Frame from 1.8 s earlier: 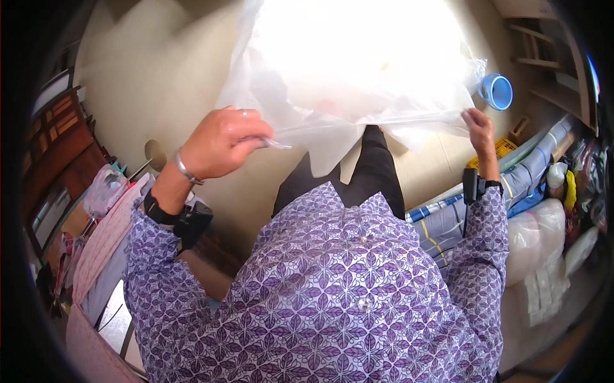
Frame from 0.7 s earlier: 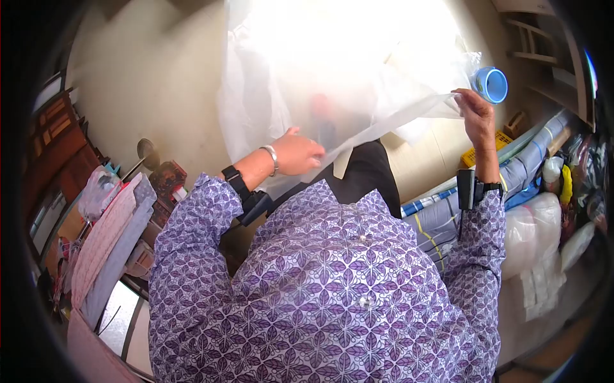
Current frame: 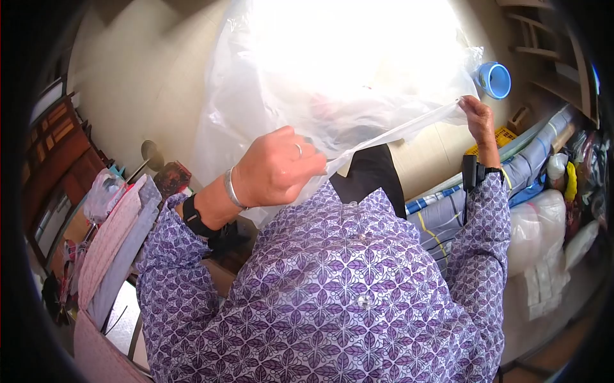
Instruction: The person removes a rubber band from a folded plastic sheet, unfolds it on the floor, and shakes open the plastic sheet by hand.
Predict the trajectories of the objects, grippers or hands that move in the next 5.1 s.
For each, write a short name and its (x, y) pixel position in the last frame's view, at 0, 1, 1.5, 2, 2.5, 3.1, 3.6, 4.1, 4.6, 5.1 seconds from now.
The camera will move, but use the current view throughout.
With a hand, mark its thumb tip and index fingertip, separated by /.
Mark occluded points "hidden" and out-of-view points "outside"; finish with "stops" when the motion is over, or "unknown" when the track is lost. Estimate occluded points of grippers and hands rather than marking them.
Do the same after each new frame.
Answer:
large translucent plastic sheet: (331, 81) (338, 41) (302, 74) (324, 105) (319, 106) (278, 153) (291, 136) (289, 129) (296, 126) (267, 107)
left hand: (310, 169)/(316, 169) (167, 118)/(173, 103) (116, 175)/(116, 165) (151, 185)/(151, 180) (138, 212)/(138, 211) (195, 301)/(191, 299) (195, 244)/(186, 227) (248, 204)/(251, 199) (188, 179)/(190, 165) (301, 207)/(316, 158)
right hand: (461, 102)/(462, 99) (450, 133)/(449, 126) (452, 162)/(447, 151) (412, 240)/(414, 229) (419, 222)/(416, 215) (418, 237)/(435, 223) (404, 266)/(407, 254) (430, 224)/(446, 212) (416, 202)/(421, 188) (419, 117)/(422, 103)

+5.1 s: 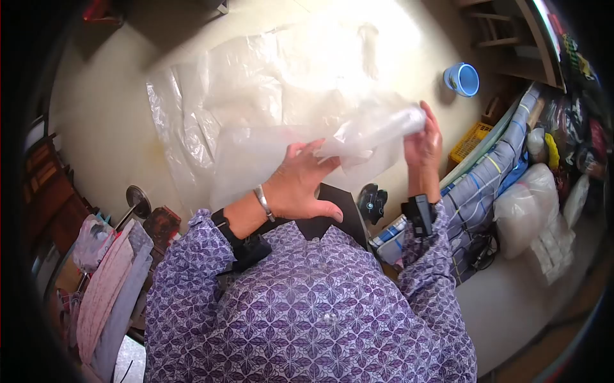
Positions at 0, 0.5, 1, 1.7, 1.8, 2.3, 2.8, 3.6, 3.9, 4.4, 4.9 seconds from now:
large translucent plastic sheet: (283, 120) (241, 132) (199, 146) (175, 184) (185, 209) (226, 267) (220, 320) (214, 349) (198, 328) (218, 325) (216, 351)
left hand: (335, 215)/(346, 160) (211, 199)/(212, 180) (127, 228)/(127, 223) outside outside outside (315, 352)/(314, 349) (245, 335)/(232, 332) (240, 309)/(233, 307) (256, 332)/(254, 326) (225, 354)/(222, 350)
right hand: (422, 115)/(420, 103) (331, 174)/(330, 160) (335, 199)/(319, 171) (292, 103)/(249, 91) (286, 99)/(244, 90) (306, 103)/(294, 108) (150, 283)/(147, 283) (205, 371)/(199, 369) (139, 358)/(132, 355) (108, 323)/(107, 323) (228, 346)/(213, 348)

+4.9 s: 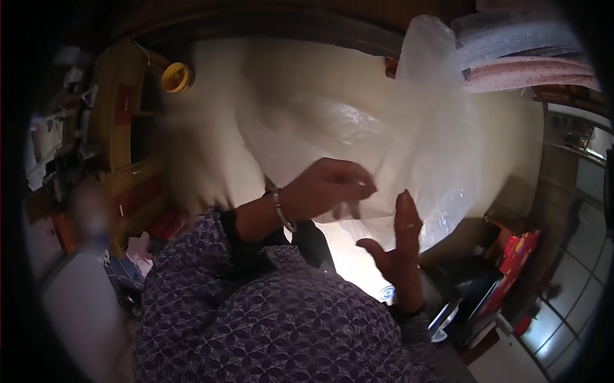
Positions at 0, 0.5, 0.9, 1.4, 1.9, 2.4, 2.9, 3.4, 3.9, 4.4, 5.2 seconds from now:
large translucent plastic sheet: (384, 144) (397, 168) (405, 176) (412, 209) (432, 232) (435, 246) (441, 265) (452, 277) (463, 281) (480, 272) (382, 263)
left hand: (366, 193)/(373, 189) (374, 223)/(381, 216) (433, 276)/(446, 276) (377, 199)/(408, 180) (397, 179)/(402, 184) (414, 209)/(417, 210) (381, 188)/(395, 182) (386, 167)/(397, 162) (454, 157)/(461, 161) (520, 140)/(521, 136) (211, 140)/(211, 133)
right hand: (364, 238)/(397, 198) (435, 240)/(454, 226) (421, 274)/(459, 249) (453, 301)/(469, 294) (466, 327)/(476, 321) (436, 320)/(441, 315) (454, 356)/(456, 354) (459, 382)/(462, 380) (470, 379)/(477, 379) (497, 347)/(501, 345) (288, 337)/(289, 331)

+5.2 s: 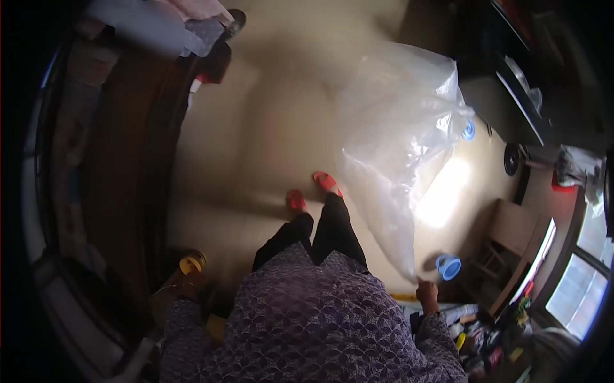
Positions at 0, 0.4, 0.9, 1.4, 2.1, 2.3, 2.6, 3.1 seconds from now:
large translucent plastic sheet: (398, 139) (410, 156) (453, 183) (494, 207) (506, 229) (509, 228) (509, 227) (551, 156)
left hand: (204, 271)/(201, 269) (310, 219)/(318, 195) (424, 183)/(440, 153) (471, 149)/(489, 126) (485, 169)/(483, 169) (486, 166)/(484, 167) (489, 154)/(491, 156) (545, 48)/(543, 44)
right hand: (419, 285)/(416, 279) (402, 256)/(396, 240) (463, 304)/(464, 289) (506, 334)/(508, 324) outside/(511, 375) outside/(518, 382) outside unknown

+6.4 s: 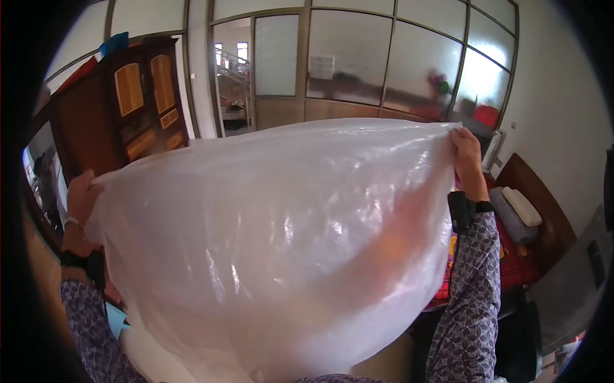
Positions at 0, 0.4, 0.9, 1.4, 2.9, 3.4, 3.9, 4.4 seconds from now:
large translucent plastic sheet: (273, 244) (262, 237) (213, 253) (190, 246) (183, 256) (223, 212) (253, 236) (252, 226)
left hand: (90, 192)/(83, 187) (78, 192)/(75, 181) (86, 201)/(89, 193) (94, 198)/(90, 195) (148, 229)/(148, 219) (160, 184)/(156, 160) (203, 278)/(205, 272) (159, 206)/(163, 202)
right hand: (453, 130)/(449, 129) (462, 119)/(457, 117) (486, 131)/(487, 116) (426, 109)/(430, 91) (205, 197)/(207, 200) (250, 169)/(247, 159) (314, 121)/(315, 120) (374, 119)/(374, 119)

